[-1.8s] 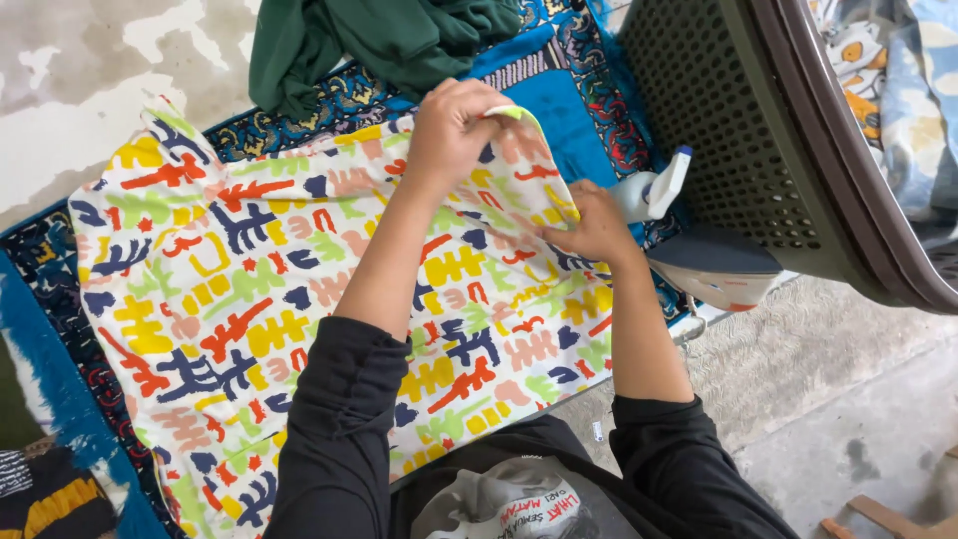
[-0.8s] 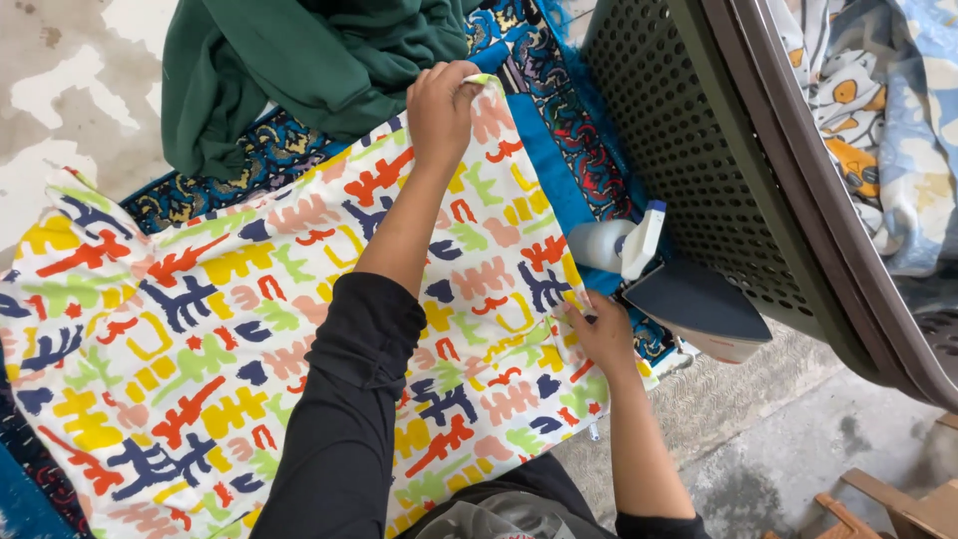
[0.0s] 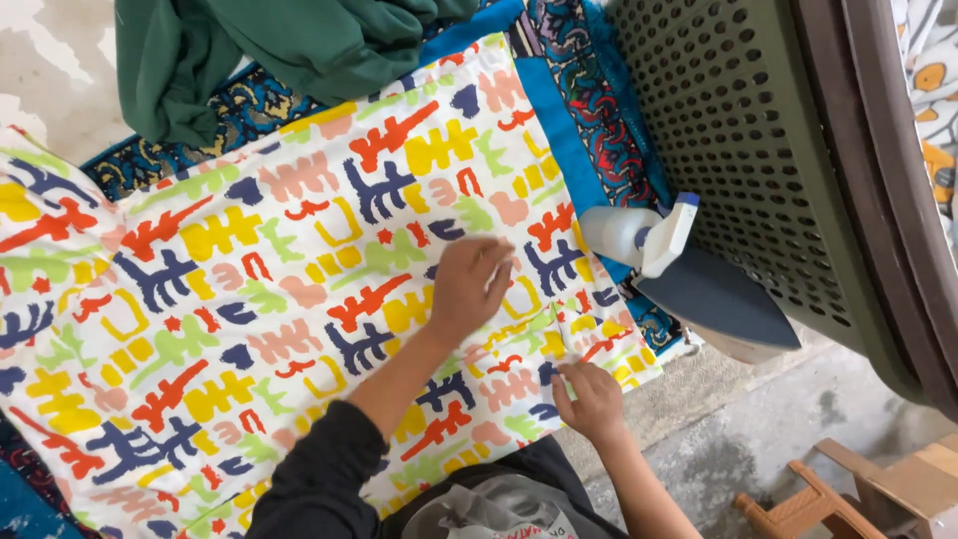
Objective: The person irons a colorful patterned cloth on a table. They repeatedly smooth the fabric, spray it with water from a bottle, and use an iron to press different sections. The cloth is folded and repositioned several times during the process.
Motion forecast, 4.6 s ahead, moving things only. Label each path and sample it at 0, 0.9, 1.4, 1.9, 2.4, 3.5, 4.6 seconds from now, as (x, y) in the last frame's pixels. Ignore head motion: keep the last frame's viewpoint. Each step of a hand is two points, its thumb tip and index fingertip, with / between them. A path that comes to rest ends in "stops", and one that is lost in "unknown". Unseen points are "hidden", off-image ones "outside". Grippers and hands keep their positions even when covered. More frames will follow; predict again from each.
colorful patterned cloth: (314, 299) (324, 332) stops
left hand: (512, 262)/(515, 246) (342, 478)/(306, 471) (248, 516)/(212, 510) (256, 511)/(224, 500) (258, 512)/(219, 502) (199, 296)/(189, 278) (251, 356)/(215, 335)
right hand: (554, 379)/(557, 367) (548, 341)/(567, 296) (547, 338)/(568, 292) (547, 337)/(568, 291) (544, 339)/(564, 291) (437, 162)/(449, 116) (400, 252)/(398, 208)

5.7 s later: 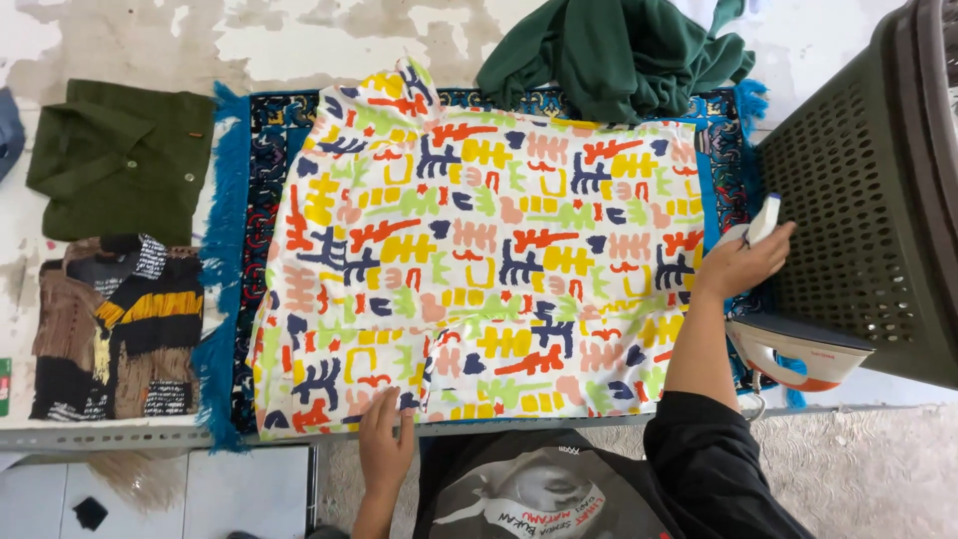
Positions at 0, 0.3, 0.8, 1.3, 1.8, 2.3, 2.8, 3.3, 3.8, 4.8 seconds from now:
white spray bottle: (745, 235) (702, 223) (712, 255) (612, 404) (587, 404) (647, 378) (588, 376) (521, 398) (587, 380) (643, 403)
left hand: (410, 413)/(398, 390) (411, 438)/(401, 413) (416, 442)/(412, 417) (513, 413)/(521, 384) (517, 413)/(524, 384) (524, 416)/(528, 379) (523, 417)/(528, 382) (525, 415)/(504, 406) (524, 415)/(527, 381) (523, 413)/(529, 379)
right hand: (756, 237)/(796, 223) (690, 224)/(711, 215) (716, 237)/(727, 237) (642, 363)/(622, 342) (570, 393)/(568, 379) (651, 357)/(651, 349) (572, 371)/(574, 360) (500, 402)/(498, 390) (567, 374)/(569, 358) (636, 384)/(643, 375)

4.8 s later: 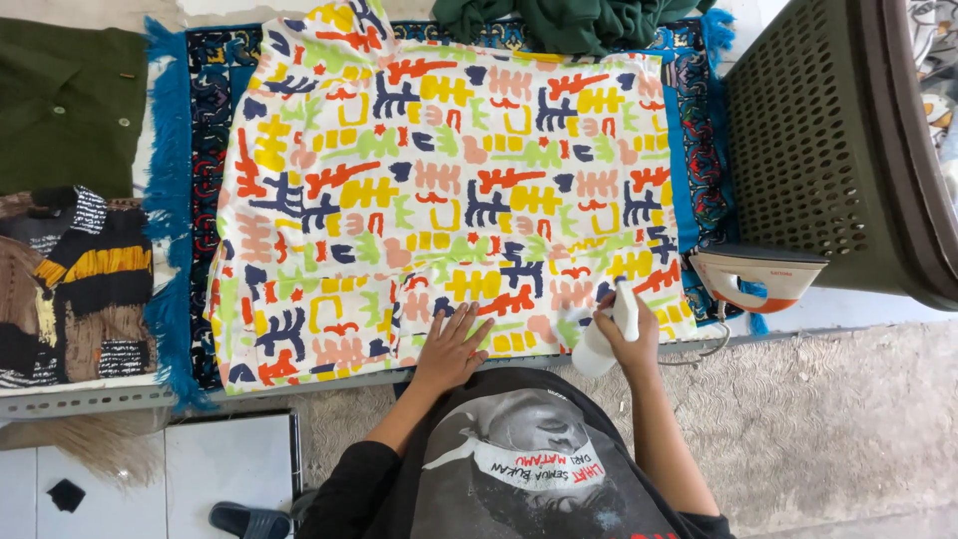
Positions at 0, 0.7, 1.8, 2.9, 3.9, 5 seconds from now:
white spray bottle: (605, 332) (712, 176) (721, 172) stops
white and orange iron: (754, 279) (754, 279) (758, 275) (464, 217) (469, 99) (489, 178)
left hand: (490, 353)/(495, 320) (494, 352)/(498, 319) (495, 362)/(489, 314) (458, 296)/(443, 260) (458, 289)/(445, 251) (461, 291)/(447, 252)
right hand: (598, 314)/(604, 305) (723, 146)/(774, 157) (738, 283)/(756, 285) (507, 209)/(504, 206) (500, 110)/(503, 93) (523, 200)/(523, 178)

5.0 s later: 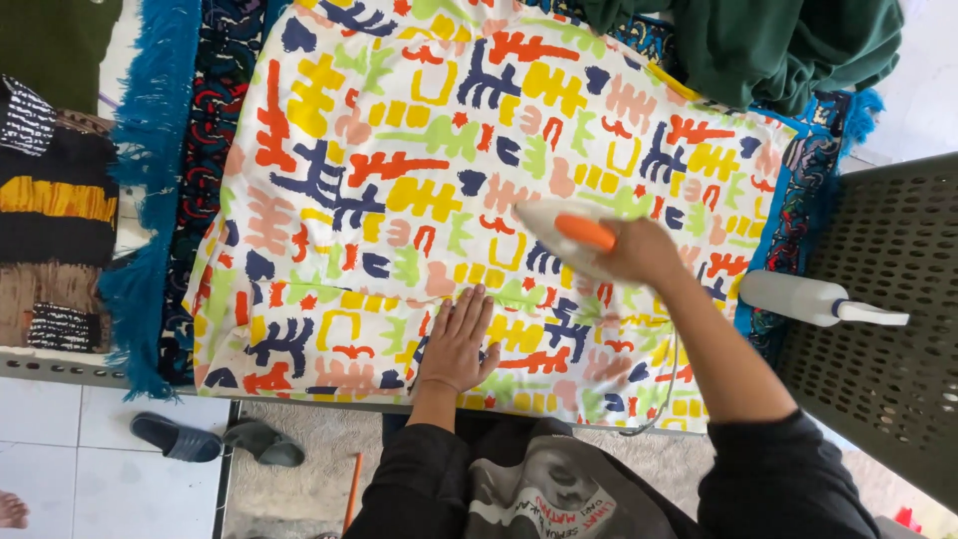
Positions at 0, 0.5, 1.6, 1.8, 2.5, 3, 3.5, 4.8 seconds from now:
white and orange iron: (576, 240) (622, 104) (611, 135) (569, 247) (603, 186) (616, 160) (635, 245) (630, 288)
right hand: (596, 261)/(598, 229) (638, 99)/(650, 85) (626, 148)/(639, 120) (585, 269)/(593, 239) (608, 195)/(624, 175) (629, 165)/(643, 145) (647, 266)/(658, 237) (659, 307)/(648, 288)

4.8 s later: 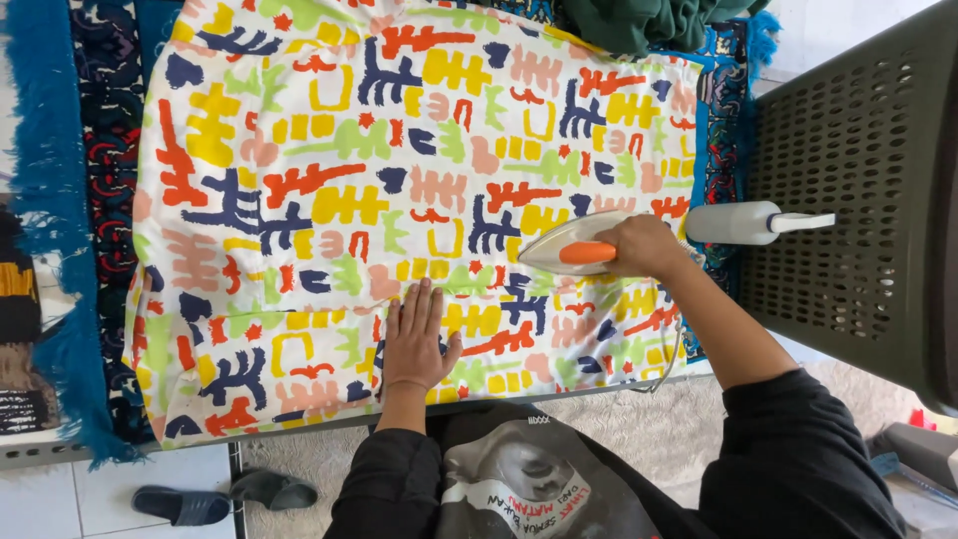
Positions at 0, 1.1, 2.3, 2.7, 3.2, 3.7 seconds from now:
white and orange iron: (579, 249) (625, 171) (625, 142) (666, 144) (678, 140) (677, 205)
right hand: (610, 261)/(597, 245) (629, 167)/(640, 168) (642, 109)/(654, 112) (694, 107)/(694, 124) (704, 103)/(698, 130) (701, 176)/(694, 203)

